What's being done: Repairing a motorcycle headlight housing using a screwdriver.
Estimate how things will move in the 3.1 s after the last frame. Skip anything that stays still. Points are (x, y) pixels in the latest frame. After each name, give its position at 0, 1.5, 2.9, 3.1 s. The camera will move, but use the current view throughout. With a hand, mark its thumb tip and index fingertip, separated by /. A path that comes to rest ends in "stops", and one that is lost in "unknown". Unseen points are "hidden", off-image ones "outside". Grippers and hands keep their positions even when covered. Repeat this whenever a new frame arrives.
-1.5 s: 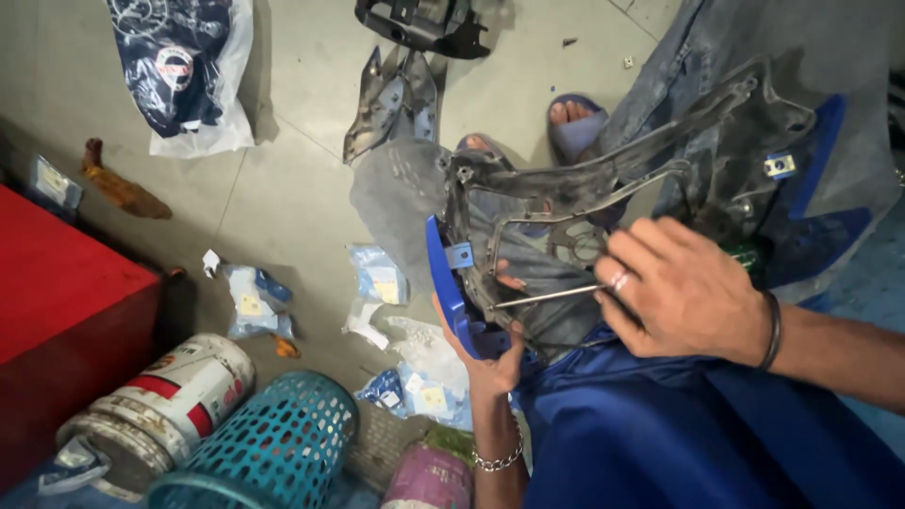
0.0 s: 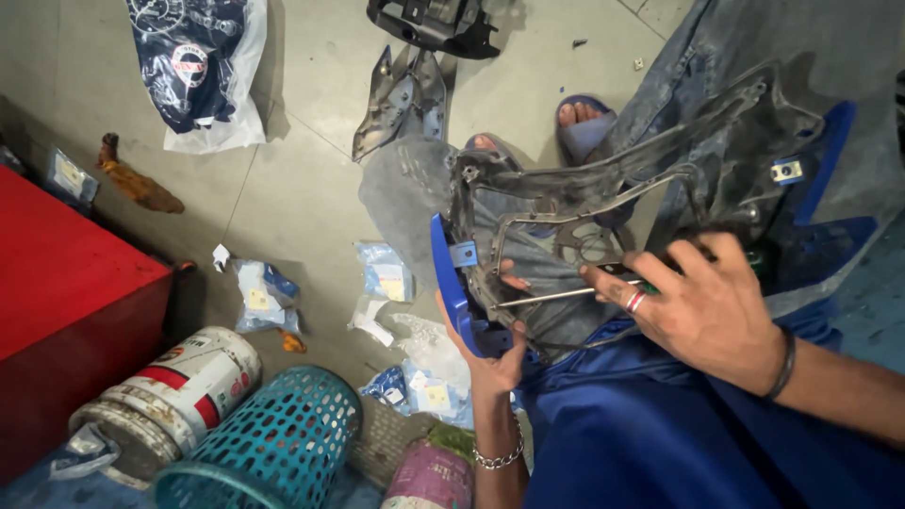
right hand: (628, 307)/(595, 272) (591, 300)/(621, 266) (639, 299)/(606, 272) (637, 298)/(605, 270)

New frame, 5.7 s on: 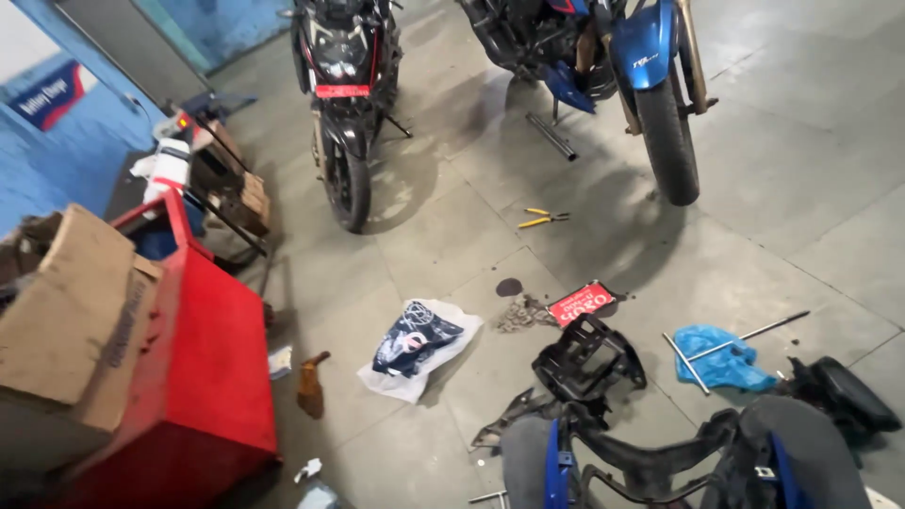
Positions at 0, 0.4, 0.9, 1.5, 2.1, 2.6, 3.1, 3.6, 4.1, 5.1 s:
black and blue headlight housing: hidden hidden hidden (662, 484) outside outside outside outside outside outside

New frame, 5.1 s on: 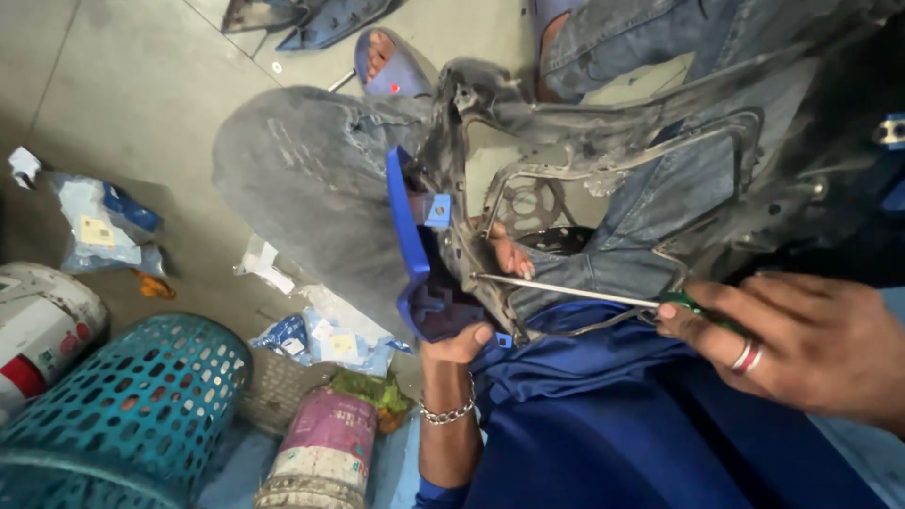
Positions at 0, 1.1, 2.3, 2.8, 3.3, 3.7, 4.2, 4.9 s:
black and blue headlight housing: (636, 153) (635, 161) (626, 160) (622, 156) (613, 164) (618, 163) (613, 169) (607, 162)
right hand: (700, 341)/(670, 311) (678, 370)/(659, 321) (683, 336)/(638, 305) (673, 323)/(656, 295) (671, 326)/(644, 314) (670, 350)/(667, 315) (696, 371)/(673, 345) (678, 329)/(647, 306)

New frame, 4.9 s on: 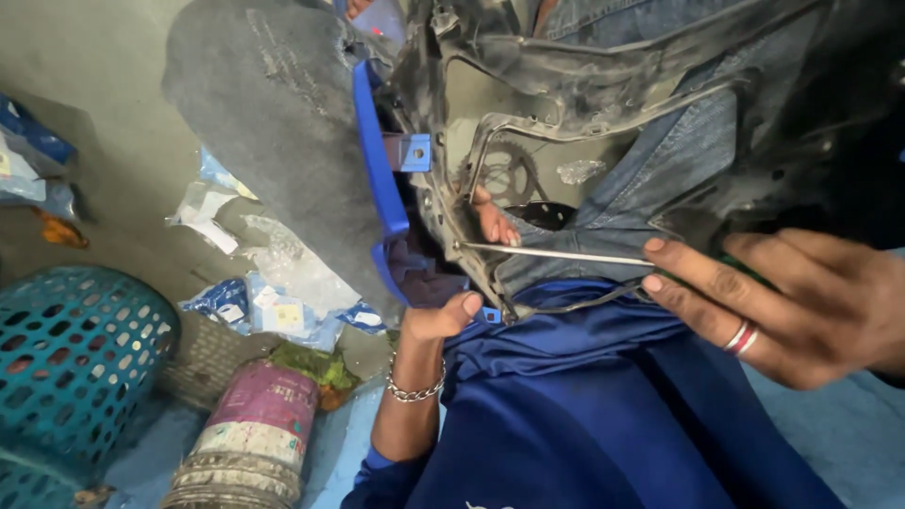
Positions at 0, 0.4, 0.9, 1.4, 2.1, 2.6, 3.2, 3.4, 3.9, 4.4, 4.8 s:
black and blue headlight housing: (629, 116) (639, 116) (628, 127) (625, 127) (636, 129) (626, 124) (620, 128) (624, 139) stops
green-handled screwdriver: (636, 262) (640, 269) (655, 278) (632, 276) (635, 271) (630, 275) (626, 279) (623, 288) (622, 286) (631, 295) (627, 295)
left hand: (480, 303)/(482, 195) (481, 300)/(480, 193) (477, 302)/(466, 195) (468, 308)/(477, 197) (479, 304)/(478, 200) (475, 311)/(478, 200) (470, 305)/(477, 199) stops
right hand: (684, 295)/(657, 270) (677, 311)/(668, 285) (792, 253)/(730, 247) (678, 295)/(641, 283) (671, 286)/(657, 263) (689, 299)/(645, 288) (658, 332)/(652, 278) (661, 326)/(638, 297) (654, 325)/(639, 290) (665, 334)/(652, 305) (657, 340)/(643, 298)

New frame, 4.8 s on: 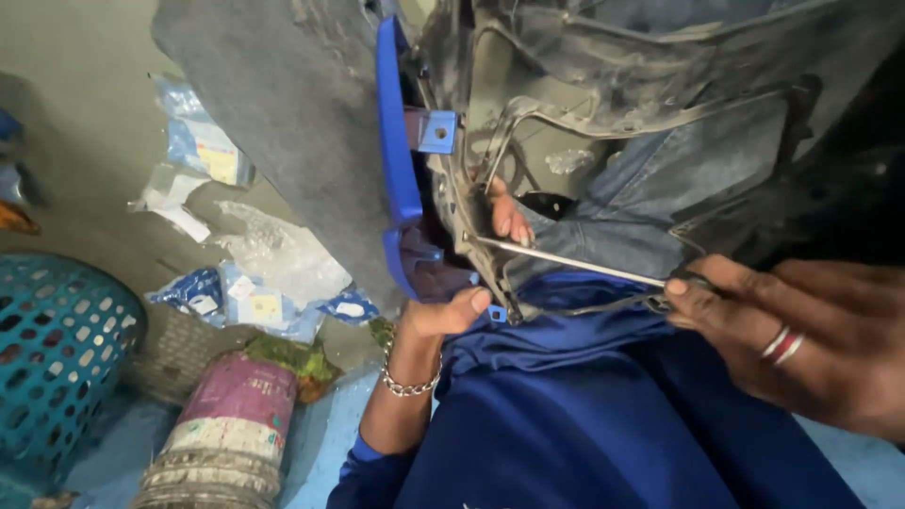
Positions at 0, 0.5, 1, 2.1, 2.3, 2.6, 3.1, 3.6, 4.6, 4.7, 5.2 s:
black and blue headlight housing: (658, 116) (663, 116) (674, 116) (694, 110) (695, 111) (674, 114) (675, 113) (659, 104) (678, 114) (669, 116) (651, 114)
green-handled screwdriver: (658, 283) (668, 277) (663, 275) (670, 266) (653, 267) (689, 284) (670, 272) (675, 262) (658, 268) (664, 270) (663, 263)
left hand: (488, 295)/(498, 182) (490, 299)/(498, 184) (491, 292)/(499, 179) (516, 295)/(513, 178) (521, 289)/(519, 179) (497, 288)/(498, 177) (505, 292)/(506, 184) (507, 293)/(502, 183) (512, 293)/(507, 184) (513, 291)/(503, 184) (504, 290)/(498, 183)
right hand: (687, 330)/(675, 286) (692, 311)/(690, 273) (705, 314)/(693, 282) (708, 309)/(687, 266) (677, 268)/(676, 274) (780, 317)/(731, 273) (716, 316)/(681, 277) (724, 295)/(690, 276) (695, 315)/(697, 262) (685, 314)/(691, 259) (680, 295)/(689, 258)

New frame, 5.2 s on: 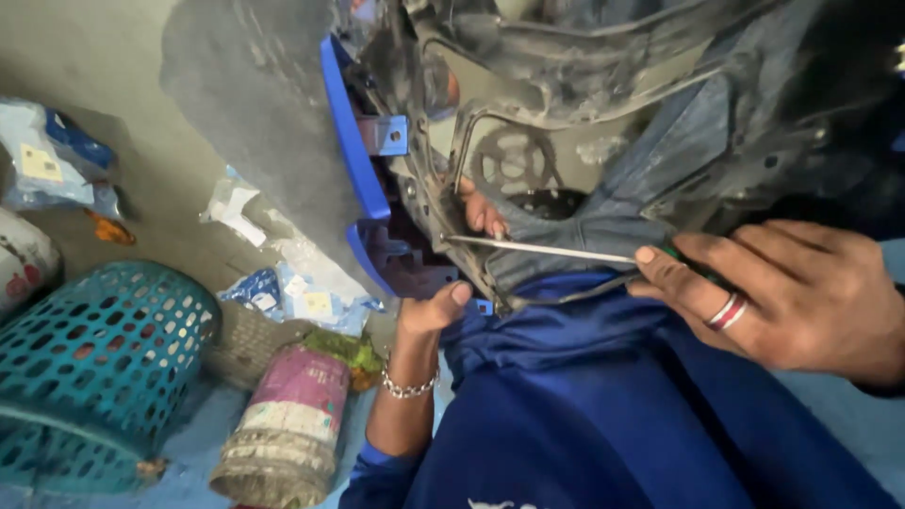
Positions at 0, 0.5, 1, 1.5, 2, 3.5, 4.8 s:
black and blue headlight housing: (611, 106) (621, 100) (628, 106) (627, 108) (630, 109) (637, 112) (638, 108)
green-handled screwdriver: (625, 259) (630, 254) (628, 272) (624, 269) (633, 269) (637, 281) (641, 273)
left hand: (469, 289)/(468, 183) (470, 288)/(469, 180) (469, 292)/(471, 183) (457, 289)/(467, 177) (464, 297)/(475, 181) (476, 310)/(486, 196) (482, 294)/(485, 179)
right hand: (647, 292)/(648, 254) (661, 285)/(658, 250) (671, 321)/(661, 266) (677, 295)/(644, 266) (662, 316)/(667, 274) (669, 337)/(649, 288) (694, 331)/(662, 266)

